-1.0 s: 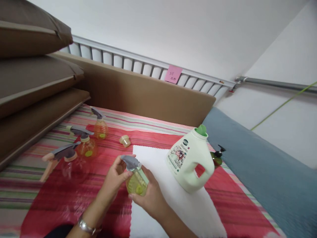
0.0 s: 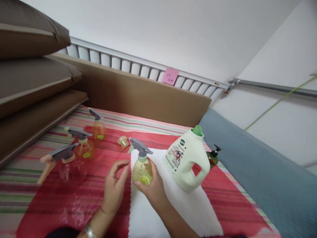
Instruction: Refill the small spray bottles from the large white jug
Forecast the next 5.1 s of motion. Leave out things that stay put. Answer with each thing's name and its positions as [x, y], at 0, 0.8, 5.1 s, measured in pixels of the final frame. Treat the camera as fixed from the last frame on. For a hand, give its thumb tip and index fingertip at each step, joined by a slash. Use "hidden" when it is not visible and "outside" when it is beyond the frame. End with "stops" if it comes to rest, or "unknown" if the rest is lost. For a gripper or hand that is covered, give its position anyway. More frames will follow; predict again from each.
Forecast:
yellow spray bottle: [142, 172] [135, 179] [233, 177]
clear pink bottle: [72, 171] [72, 171] [171, 221]
grey and peach spray head with tube: [61, 155] [61, 155] [115, 175]
left hand: [127, 166]/[126, 163] [131, 170]/[126, 164] [132, 177]/[131, 168]
right hand: [136, 181]/[146, 158] [131, 186]/[139, 163] [203, 211]/[171, 207]

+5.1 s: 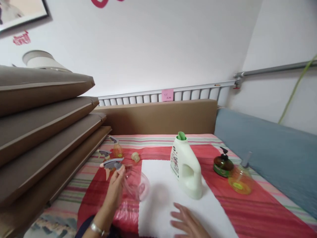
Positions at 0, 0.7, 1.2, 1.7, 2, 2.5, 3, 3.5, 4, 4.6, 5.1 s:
clear pink bottle: [136, 184] [165, 214] [164, 219] [178, 224] [178, 223] [175, 208] [153, 192] [154, 194] stops
grey and peach spray head with tube: [113, 165] [138, 183] [134, 186] [116, 160] [127, 167] [126, 176] stops
large white jug with green spout: [185, 165] [185, 165] [185, 165] [185, 165] [185, 165] [185, 165] [185, 165] [183, 166] [212, 194] [207, 204] [206, 203]
left hand: [124, 169]/[128, 167] [151, 181]/[152, 189] [148, 182]/[148, 190] [128, 160]/[127, 168] [131, 170]/[129, 171] [145, 186]/[141, 177] [159, 198]/[148, 182] [158, 200]/[150, 184] stops
right hand: [184, 201]/[168, 205] [181, 216]/[167, 203] [180, 213]/[163, 207] [188, 221]/[176, 212] [186, 219]/[174, 209] [189, 206]/[177, 203] [195, 192]/[194, 187] [188, 168]/[192, 170] [207, 175]/[211, 176] [198, 190]/[200, 186] [196, 189]/[195, 182]

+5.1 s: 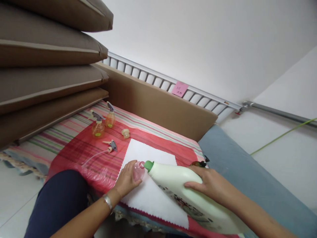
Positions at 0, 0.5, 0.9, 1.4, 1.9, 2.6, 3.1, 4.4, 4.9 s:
large white jug with green spout: [192, 196] [193, 193] [194, 193] [195, 192] [195, 191] hidden hidden [196, 190] [196, 190]

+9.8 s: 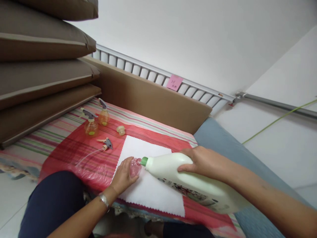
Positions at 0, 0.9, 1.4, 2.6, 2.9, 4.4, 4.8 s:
clear pink bottle: [135, 167] [134, 168] [135, 168] [135, 168] [134, 167] [126, 168] [127, 170]
large white jug with green spout: [190, 180] [190, 180] [190, 179] [191, 179] [190, 181] [169, 150] [169, 150]
left hand: [136, 173]/[134, 158] [137, 173]/[134, 158] [137, 173]/[134, 158] [137, 173]/[134, 158] [137, 173]/[134, 157] [128, 175]/[122, 158] [128, 178]/[122, 160]
right hand: [178, 168]/[181, 161] [178, 167]/[182, 161] [179, 167]/[183, 161] [179, 167]/[183, 161] [180, 170]/[181, 162] [182, 162]/[185, 158] [130, 141]/[129, 142]

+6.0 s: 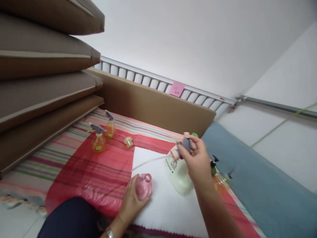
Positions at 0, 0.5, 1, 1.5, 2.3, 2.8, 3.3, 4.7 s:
grey and peach spray head with tube: [184, 147] [199, 165] [158, 170] [152, 171] [154, 166] [155, 171] [152, 171] [151, 170]
left hand: [146, 195]/[138, 176] [147, 193]/[139, 174] [149, 193]/[141, 174] [149, 193]/[140, 174] [148, 195]/[139, 174] [148, 195]/[139, 175] [144, 191]/[138, 171] [156, 178]/[154, 171]
right hand: [175, 145]/[182, 138] [198, 164]/[202, 154] [157, 175]/[156, 166] [154, 181]/[153, 173] [152, 177]/[154, 172] [153, 179]/[150, 173] [151, 179]/[151, 173] [140, 192]/[148, 170]

